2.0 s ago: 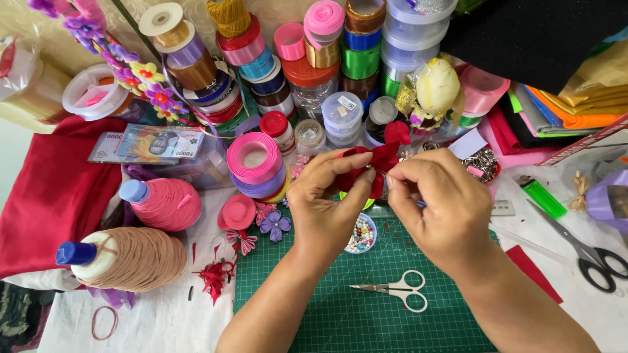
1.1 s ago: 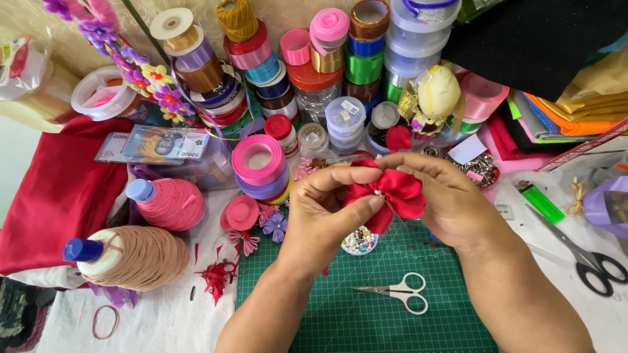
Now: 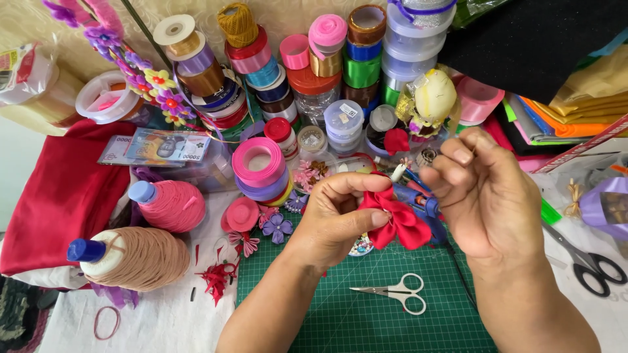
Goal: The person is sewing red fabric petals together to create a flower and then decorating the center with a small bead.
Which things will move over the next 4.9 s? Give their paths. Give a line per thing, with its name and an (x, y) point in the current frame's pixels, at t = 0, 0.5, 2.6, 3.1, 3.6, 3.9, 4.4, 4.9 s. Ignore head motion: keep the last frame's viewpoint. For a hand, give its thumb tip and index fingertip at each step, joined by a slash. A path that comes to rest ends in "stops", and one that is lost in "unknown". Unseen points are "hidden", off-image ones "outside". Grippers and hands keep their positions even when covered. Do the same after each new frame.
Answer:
red fabric flower: (394, 219) (401, 241) (341, 177) (350, 183) (352, 175) (374, 169) (384, 177) (380, 177)
sewing needle with thread: (471, 153) (499, 151) hidden hidden hidden hidden (389, 177) (384, 179)
left hand: (384, 219)/(384, 185) (391, 237)/(402, 203) (338, 181)/(349, 139) (349, 179)/(356, 135) (345, 174)/(340, 134) (367, 178)/(336, 141) (379, 184)/(345, 146) (377, 183)/(341, 146)
right hand: (476, 138)/(472, 147) (513, 140)/(507, 144) unknown

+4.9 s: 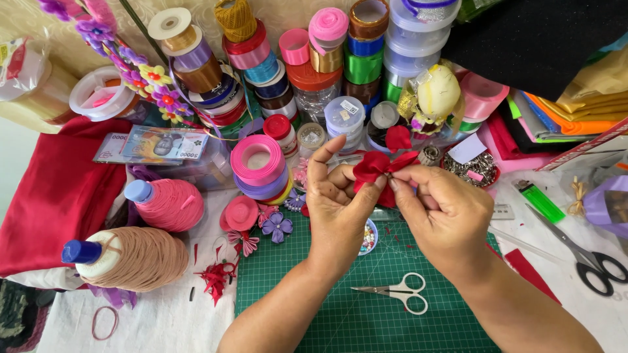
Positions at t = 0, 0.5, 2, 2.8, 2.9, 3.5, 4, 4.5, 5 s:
red fabric flower: (384, 174) (382, 167) (375, 177) (385, 182) (386, 184) (380, 180) (384, 184) (374, 170) (368, 168)
sewing needle with thread: (389, 176) (384, 171) hidden hidden hidden hidden hidden (399, 163) (386, 171)
left hand: (381, 179)/(344, 141) (379, 176)/(342, 146) (370, 172)/(363, 166) (390, 196)/(368, 144) (391, 198)/(369, 144) (383, 187)/(361, 141) (385, 192)/(361, 141) (373, 177)/(352, 135) (364, 173)/(369, 144)
right hand: (396, 177)/(398, 175) (396, 172)/(392, 171) (392, 174)/(393, 186) (397, 158)/(397, 162) (398, 156)/(396, 160) (390, 181)/(383, 148) (394, 176)/(387, 177) (410, 163)/(391, 166) (393, 178)/(391, 167)

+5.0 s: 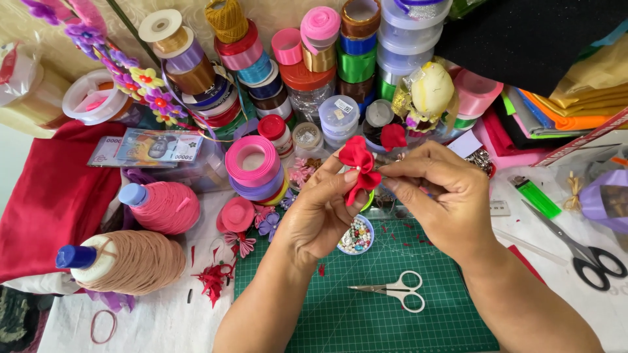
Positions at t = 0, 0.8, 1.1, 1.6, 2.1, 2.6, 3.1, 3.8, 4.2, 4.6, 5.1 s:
red fabric flower: (360, 169) (364, 170) (368, 173) (374, 173) (371, 173) (374, 173) stops
left hand: (355, 174)/(361, 144) (360, 176)/(359, 147) (363, 177)/(335, 182) (371, 181)/(369, 163) stops
right hand: (384, 179)/(381, 167) (385, 174)/(382, 169) (382, 166)/(378, 167) (384, 164)/(380, 168) (381, 170)/(379, 168) stops

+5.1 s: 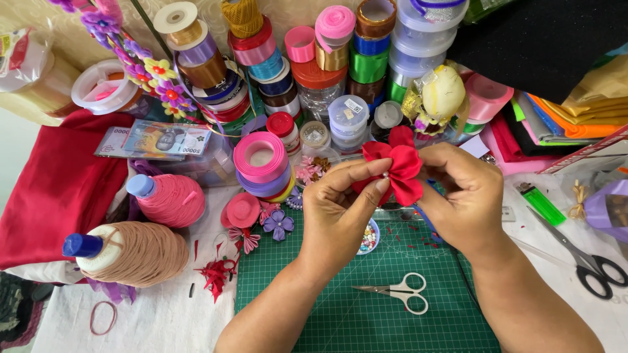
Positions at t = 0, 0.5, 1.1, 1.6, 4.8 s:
red fabric flower: (392, 174) (396, 175) (389, 164) (388, 164) (322, 140)
sewing needle with thread: hidden hidden (388, 174) hidden (427, 212)
left hand: (387, 181)/(384, 159) (388, 182)/(387, 161) (385, 179)/(388, 162) (389, 181)/(392, 164) (325, 143)/(303, 116)
right hand: (396, 174)/(401, 165) (401, 178)/(415, 164) (397, 179)/(397, 171) (410, 179)/(405, 174) (432, 205)/(431, 198)

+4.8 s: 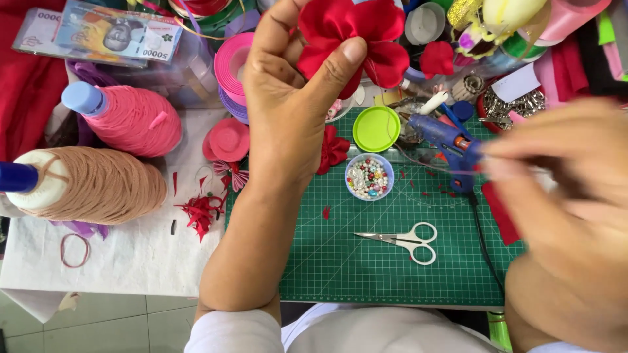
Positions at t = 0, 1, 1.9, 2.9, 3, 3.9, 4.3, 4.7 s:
red fabric flower: (353, 41) (387, 64) (388, 64) (388, 66) (395, 68) (422, 78) stops
sewing needle with thread: (479, 163) hidden hidden (397, 159) (405, 143) (439, 84) stops
small white bead: hidden hidden hidden hidden (410, 151) (443, 88) stops
left hand: (359, 45)/outside (401, 72)/(373, 25) (401, 72)/(372, 26) (385, 58)/(376, 54) (391, 64)/(379, 58) (416, 80)/(406, 67) stops
right hand: (488, 154)/(491, 144) (401, 167)/(406, 174) (398, 168)/(381, 168) (409, 164)/(400, 159) (427, 147)/(415, 141) (457, 86)/(452, 77) (458, 88)/(450, 82) (460, 85)/(453, 78)

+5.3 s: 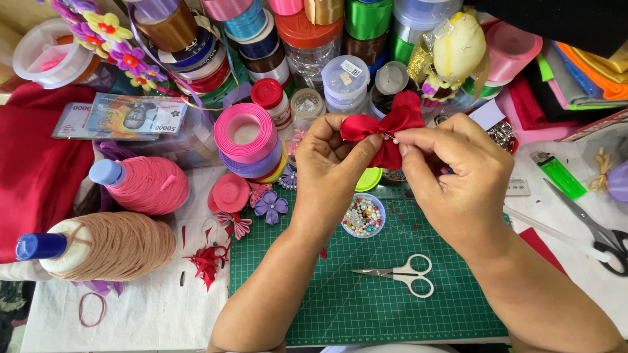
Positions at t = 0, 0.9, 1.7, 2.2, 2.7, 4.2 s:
left hand: (377, 138)/(365, 129) (377, 138)/(365, 129) (380, 140)/(366, 133) (383, 141)/(373, 135) (384, 145)/(377, 131) (387, 146)/(368, 116)

